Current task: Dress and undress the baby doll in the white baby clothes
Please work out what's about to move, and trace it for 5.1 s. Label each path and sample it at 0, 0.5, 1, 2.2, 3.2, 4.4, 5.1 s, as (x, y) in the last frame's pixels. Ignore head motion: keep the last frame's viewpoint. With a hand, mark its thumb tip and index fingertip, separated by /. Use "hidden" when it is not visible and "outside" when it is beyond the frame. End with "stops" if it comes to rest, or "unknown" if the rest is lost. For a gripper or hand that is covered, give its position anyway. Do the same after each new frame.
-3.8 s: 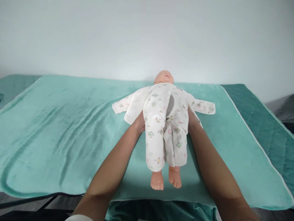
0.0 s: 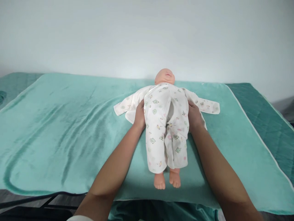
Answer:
white patterned baby pants: (166, 123) (165, 123) (165, 124) (165, 125) (168, 131) (165, 134) (167, 139)
left hand: (152, 101)/(154, 100) (144, 98)/(147, 96) (155, 91)/(154, 93) (148, 98)/(150, 96) (153, 168)/(156, 162) (148, 179)/(148, 182) (165, 193)/(169, 189)
right hand: (181, 101)/(179, 102) (184, 102)/(181, 100) (184, 98)/(180, 94) (179, 94)/(176, 92) (186, 182)/(181, 181) (165, 176)/(163, 175) (188, 186)/(191, 171)

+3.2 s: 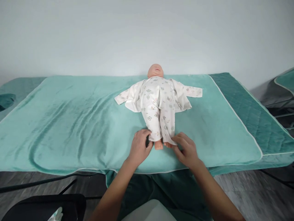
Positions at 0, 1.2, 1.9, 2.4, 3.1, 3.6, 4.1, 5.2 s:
white patterned baby pants: (159, 109) (155, 113) (155, 115) (158, 118) (158, 114) (159, 110) (159, 110) (157, 111)
left hand: (150, 140)/(152, 134) (146, 147)/(146, 148) (159, 150)/(161, 145) (163, 144)/(167, 141) (142, 118)/(144, 111) (151, 111)/(150, 104) (150, 109)/(149, 105) (147, 120)/(146, 123)
right hand: (174, 142)/(170, 141) (159, 142)/(158, 142) (177, 147)/(178, 133) (177, 146)/(175, 147) (176, 116)/(172, 110) (169, 113)/(165, 110) (164, 115)/(162, 111) (173, 115)/(174, 121)

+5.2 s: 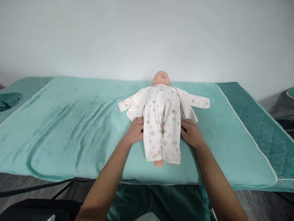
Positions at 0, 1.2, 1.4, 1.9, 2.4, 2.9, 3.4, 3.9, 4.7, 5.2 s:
left hand: (150, 129)/(149, 131) (136, 115)/(130, 111) (135, 115)/(129, 112) (132, 113)/(129, 114) (134, 112)/(131, 115) (150, 111)/(152, 111) (154, 90)/(156, 89) (160, 85)/(160, 86) (163, 85)/(162, 86) (164, 85)/(159, 84)
right hand: (178, 126)/(179, 132) (186, 108)/(187, 108) (186, 107)/(188, 109) (191, 106)/(192, 108) (174, 106)/(172, 101) (168, 87)/(167, 89) (164, 89)/(167, 90) (166, 86)/(167, 90) (163, 88)/(163, 86) (162, 91)/(162, 88)

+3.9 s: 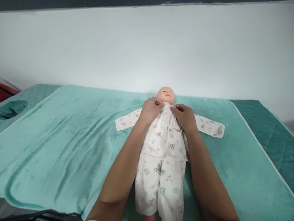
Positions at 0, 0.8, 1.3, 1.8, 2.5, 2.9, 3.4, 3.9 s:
left hand: (164, 105)/(164, 107) (167, 106)/(166, 107) (168, 107)/(163, 104) (166, 109)/(164, 105) (163, 109)/(165, 108) (162, 109)/(167, 109) (159, 109)/(166, 111) (159, 121)/(169, 120)
right hand: (172, 108)/(172, 111) (167, 110)/(168, 107) (166, 113)/(166, 109) (165, 114)/(166, 107) (171, 107)/(170, 112) (171, 107)/(169, 115) (170, 111)/(166, 112) (167, 126)/(168, 118)

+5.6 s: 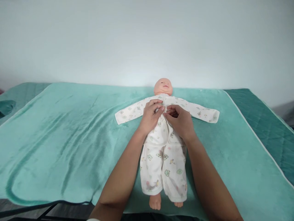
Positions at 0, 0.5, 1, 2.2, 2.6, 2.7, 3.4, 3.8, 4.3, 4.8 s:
left hand: (164, 108)/(165, 112) (163, 109)/(163, 110) (162, 111)/(162, 114) (169, 121)/(168, 123) (169, 122)/(165, 122) (169, 122)/(166, 123) (169, 121)/(167, 118) (168, 122)/(167, 118) (167, 123)/(165, 116) (162, 120)/(163, 116)
right hand: (165, 114)/(166, 110) (165, 116)/(166, 108) (169, 124)/(172, 123) (169, 120)/(171, 129) (169, 119)/(169, 130) (170, 118)/(169, 128) (168, 119)/(168, 121) (167, 121)/(166, 120) (167, 121)/(167, 120) (174, 116)/(173, 117)

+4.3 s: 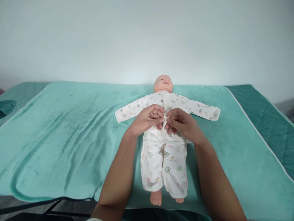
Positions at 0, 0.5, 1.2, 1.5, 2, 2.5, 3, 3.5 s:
white patterned baby pants: (164, 161) (164, 161) (164, 161) (164, 161) (164, 161) (164, 161) (164, 161) (167, 168)
left hand: (167, 120)/(165, 114) (162, 117)/(163, 113) (150, 128)/(151, 131) (145, 147)/(145, 148) (128, 128)/(126, 119) (114, 117)/(112, 106) (139, 169)/(143, 159) (144, 190)/(148, 190)
right hand: (167, 118)/(167, 117) (174, 113)/(173, 114) (160, 132)/(154, 130) (172, 156)/(165, 155) (208, 118)/(213, 114) (215, 116)/(217, 115) (189, 181)/(187, 177) (195, 203)/(192, 205)

